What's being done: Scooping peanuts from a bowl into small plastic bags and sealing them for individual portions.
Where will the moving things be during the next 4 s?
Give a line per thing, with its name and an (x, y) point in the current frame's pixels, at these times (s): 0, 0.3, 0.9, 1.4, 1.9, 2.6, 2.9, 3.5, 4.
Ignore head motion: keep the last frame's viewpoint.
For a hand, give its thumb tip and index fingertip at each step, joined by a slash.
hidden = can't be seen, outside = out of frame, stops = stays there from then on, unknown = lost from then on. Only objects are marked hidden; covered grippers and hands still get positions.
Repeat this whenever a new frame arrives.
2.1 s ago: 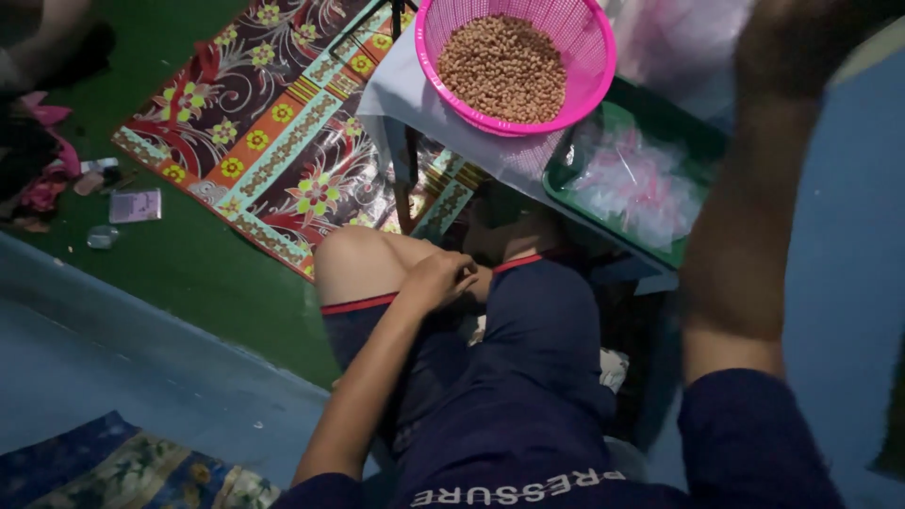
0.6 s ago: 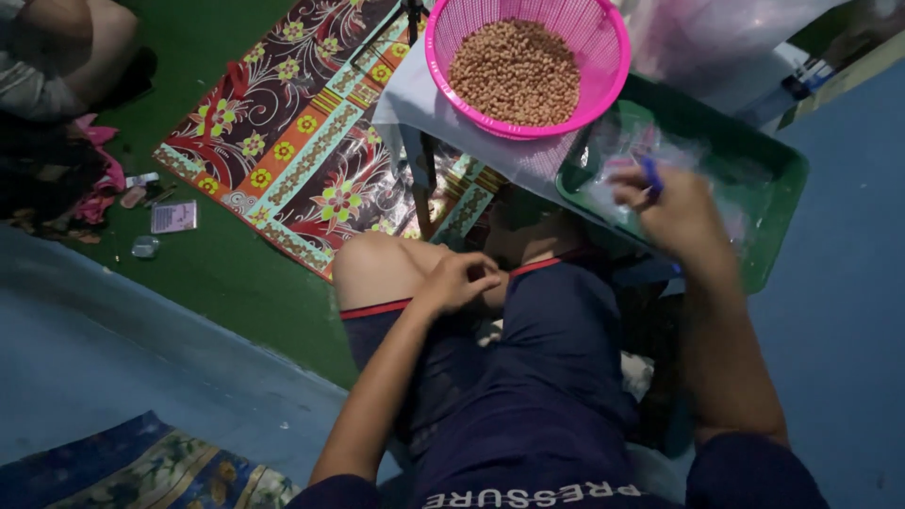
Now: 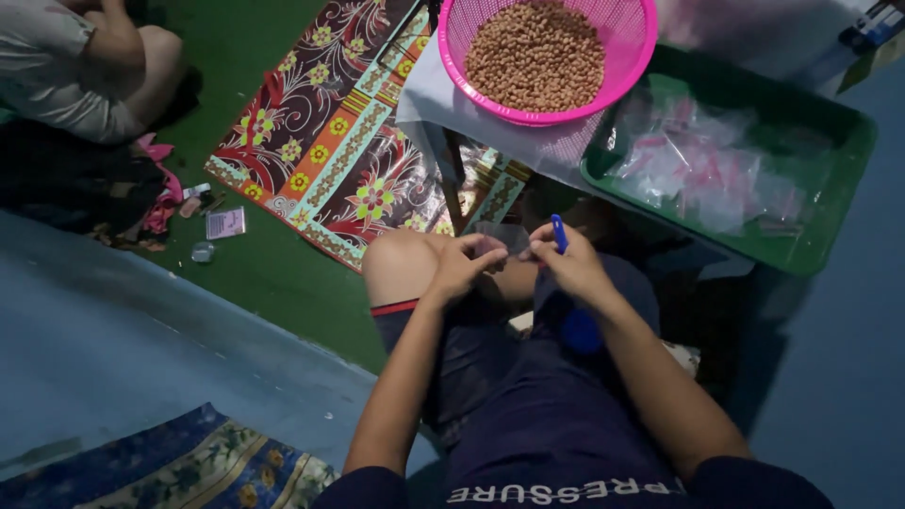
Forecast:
blue plastic ladle: (568, 283) (559, 299) (551, 300) (549, 294) (548, 281) (572, 257) (598, 262) (631, 89) (573, 86)
small clear zip bag: (503, 239) (511, 238) (514, 235) (516, 242) (509, 246) (518, 254) (534, 265) (505, 242) (510, 230)
left hand: (513, 256)/(503, 258) (503, 244)/(505, 246) (496, 237)/(496, 228) (512, 258)/(505, 249) (507, 250)/(503, 244) (517, 267)/(518, 256) (523, 270)/(528, 266) (500, 254)/(501, 244) (501, 244)/(499, 237)
right hand: (530, 246)/(530, 239) (529, 252)/(529, 251) (509, 259)/(516, 249) (505, 257)/(517, 248) (518, 252)/(524, 253) (528, 256)/(530, 248) (545, 267)/(548, 259) (689, 93)/(659, 86) (582, 98)/(579, 79)

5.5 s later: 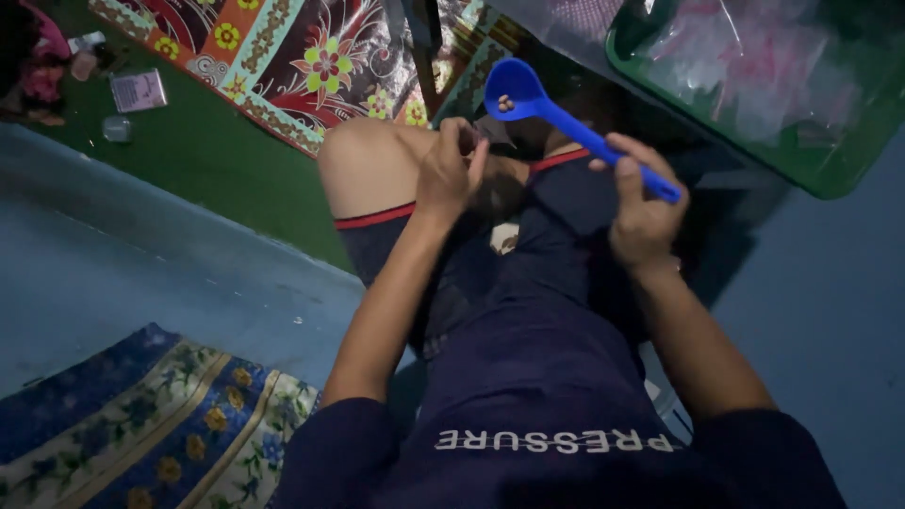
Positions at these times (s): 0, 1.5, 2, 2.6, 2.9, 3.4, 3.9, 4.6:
blue plastic ladle: (577, 130) (604, 198) (600, 196) (596, 197) (597, 197) (715, 169) (743, 132) (779, 83)
small clear zip bag: (491, 134) (517, 177) (516, 179) (519, 184) (520, 185) hidden hidden hidden
left hand: (488, 138)/(469, 132) (516, 181)/(515, 166) (515, 187)/(506, 182) (516, 190)/(511, 184) (526, 189)/(521, 181) (498, 185)/(494, 178) stops
right hand: (626, 154)/(615, 135) (543, 196)/(534, 170) (536, 197)/(527, 174) (534, 193)/(528, 179) (537, 192)/(533, 178) (823, 110)/(824, 125) outside (702, 44)/(716, 41)

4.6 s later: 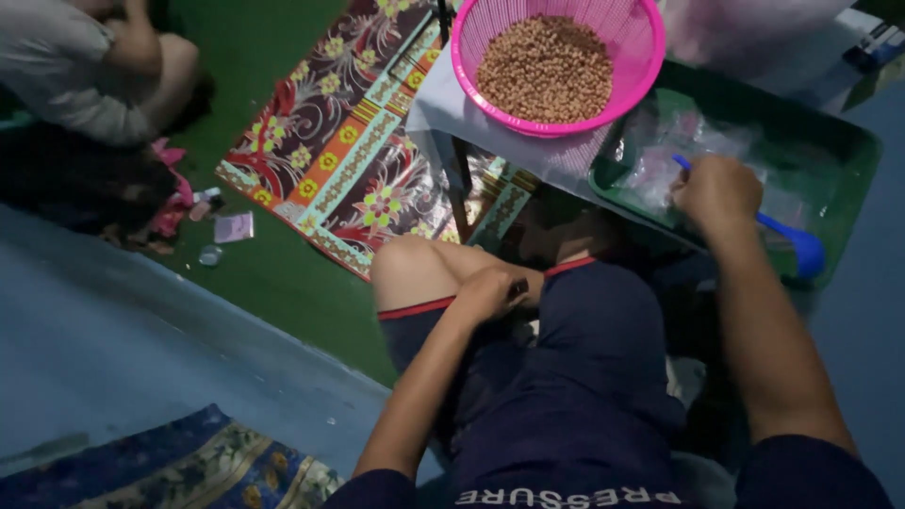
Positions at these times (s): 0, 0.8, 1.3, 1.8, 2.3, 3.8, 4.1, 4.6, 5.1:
blue plastic ladle: (756, 216) (735, 222) (576, 291) (584, 294) (598, 290) (603, 280) (615, 274) (659, 117) (599, 108)
small clear zip bag: hidden (668, 185) (534, 271) (536, 256) (541, 271) (530, 272) (538, 283) (534, 242) (531, 245)
left hand: (521, 298)/(518, 291) (521, 293)/(520, 285) (525, 296)/(526, 269) (531, 280)/(525, 275) (524, 269)/(525, 256) (522, 281)/(525, 270) (533, 301)/(533, 285) (521, 267)/(520, 255) (518, 265)/(517, 253)
right hand: (683, 190)/(696, 188) (669, 195)/(679, 185) (531, 267)/(539, 257) (543, 244)/(549, 252) (535, 274)/(541, 234) (540, 279)/(550, 271) (552, 287)/(560, 278) (745, 104)/(708, 116) (582, 98)/(590, 98)

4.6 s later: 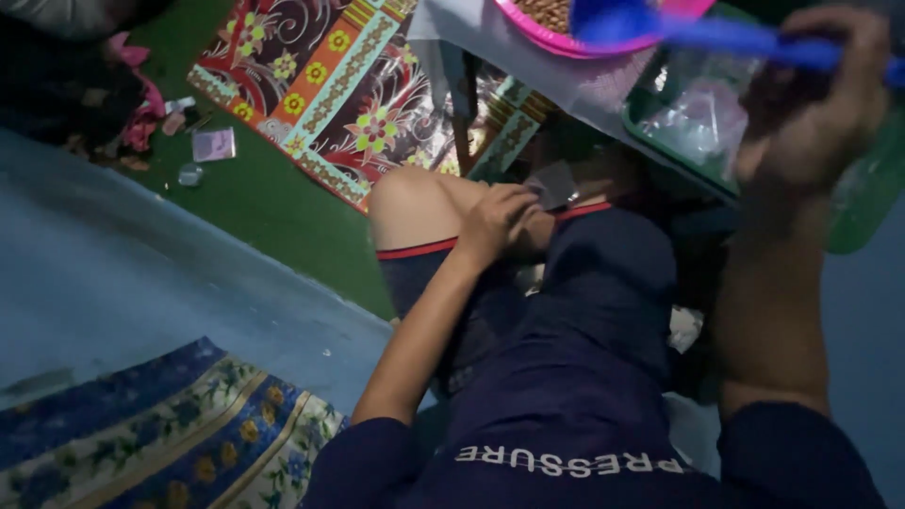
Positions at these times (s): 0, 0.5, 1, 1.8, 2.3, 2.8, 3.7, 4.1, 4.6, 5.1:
blue plastic ladle: (735, 40) (650, 24) (645, 24) (651, 151) (578, 224) (631, 236) (632, 247) (618, 248) (779, 212) hidden
small clear zip bag: (550, 185) (547, 189) (547, 192) (541, 180) (532, 191) (543, 182) (548, 235) (543, 237) hidden hidden
left hand: (533, 212)/(534, 199) (531, 209)/(531, 196) (529, 213)/(531, 200) (526, 198)/(516, 180) (521, 207)/(514, 185) (534, 202)/(530, 194) (547, 235)/(539, 229) (530, 242)/(536, 231) (536, 237)/(539, 210) (532, 252)/(538, 233)
right hand: (856, 27)/(798, 41) (632, 9)/(641, 10) (650, 10)/(661, 12) (722, 164)/(708, 148) (596, 263)/(593, 248) (633, 279)/(630, 258) (574, 256)/(557, 231) (565, 255)/(551, 234) (846, 155)/(843, 154) unknown

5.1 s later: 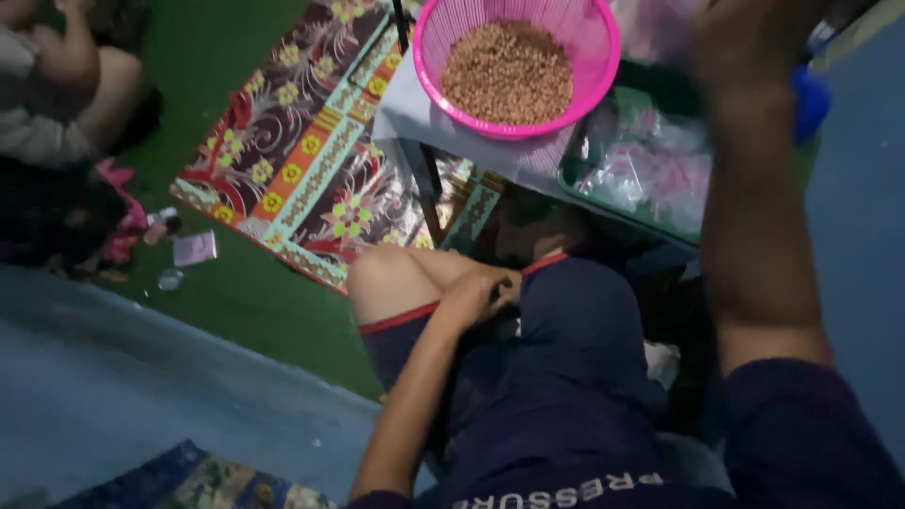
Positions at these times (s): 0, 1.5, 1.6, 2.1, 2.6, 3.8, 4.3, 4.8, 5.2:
blue plastic ladle: hidden (631, 265) (596, 281) (589, 302) (584, 305) (611, 298) (591, 301) (585, 299) (584, 297)
small clear zip bag: hidden (546, 252) (520, 271) (523, 283) (521, 286) (529, 287) (516, 271) stops
left hand: (501, 300)/(503, 282) (509, 281)/(512, 265) (507, 281)/(509, 270) (515, 290)/(513, 281) (514, 282)/(517, 271) (506, 265)/(507, 263) (507, 272)/(508, 259) (512, 285)/(510, 260) (514, 282)/(506, 261)

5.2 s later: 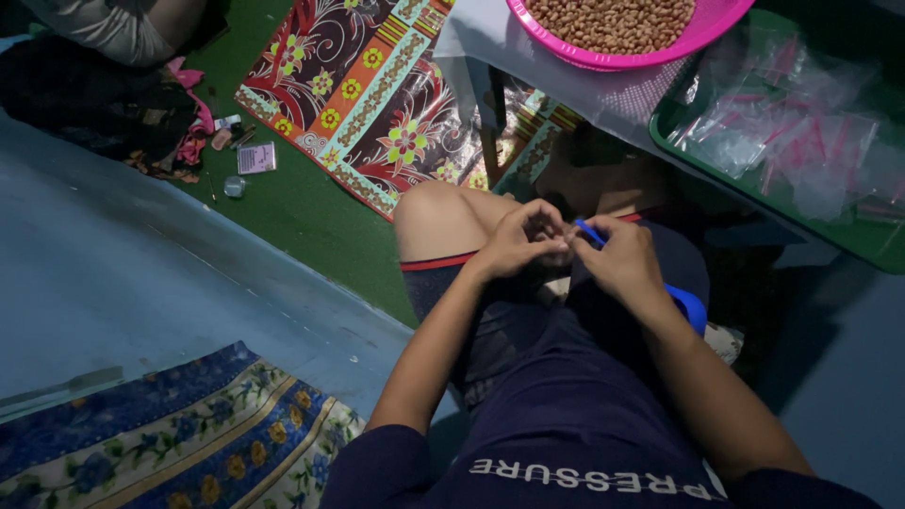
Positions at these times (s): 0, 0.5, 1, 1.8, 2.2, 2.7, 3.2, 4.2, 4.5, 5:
blue plastic ladle: (642, 276) (643, 269) (637, 269) (658, 258) (702, 218) (712, 42) (667, 43) (639, 210) (611, 226) (606, 240)
small clear zip bag: (567, 235) (571, 228) (571, 221) (577, 242) (555, 210) (546, 202) (553, 204) (554, 213) stops
left hand: (566, 248)/(562, 224) (564, 243)/(565, 237) (566, 239)/(567, 239) (568, 265)/(569, 249) (550, 231)/(556, 212) (541, 218)/(541, 203) (546, 219)/(546, 206) (548, 222)/(539, 205) (550, 222)/(539, 208) (542, 227)/(538, 207)
right hand: (572, 242)/(577, 234) (574, 237)/(586, 229) (575, 235)/(579, 223) (586, 252)/(593, 240) (718, 181)/(673, 178) (736, 46)/(721, 42) (678, 46)/(678, 42) (694, 241)/(688, 225) (648, 267)/(648, 249) (631, 292)/(632, 280)

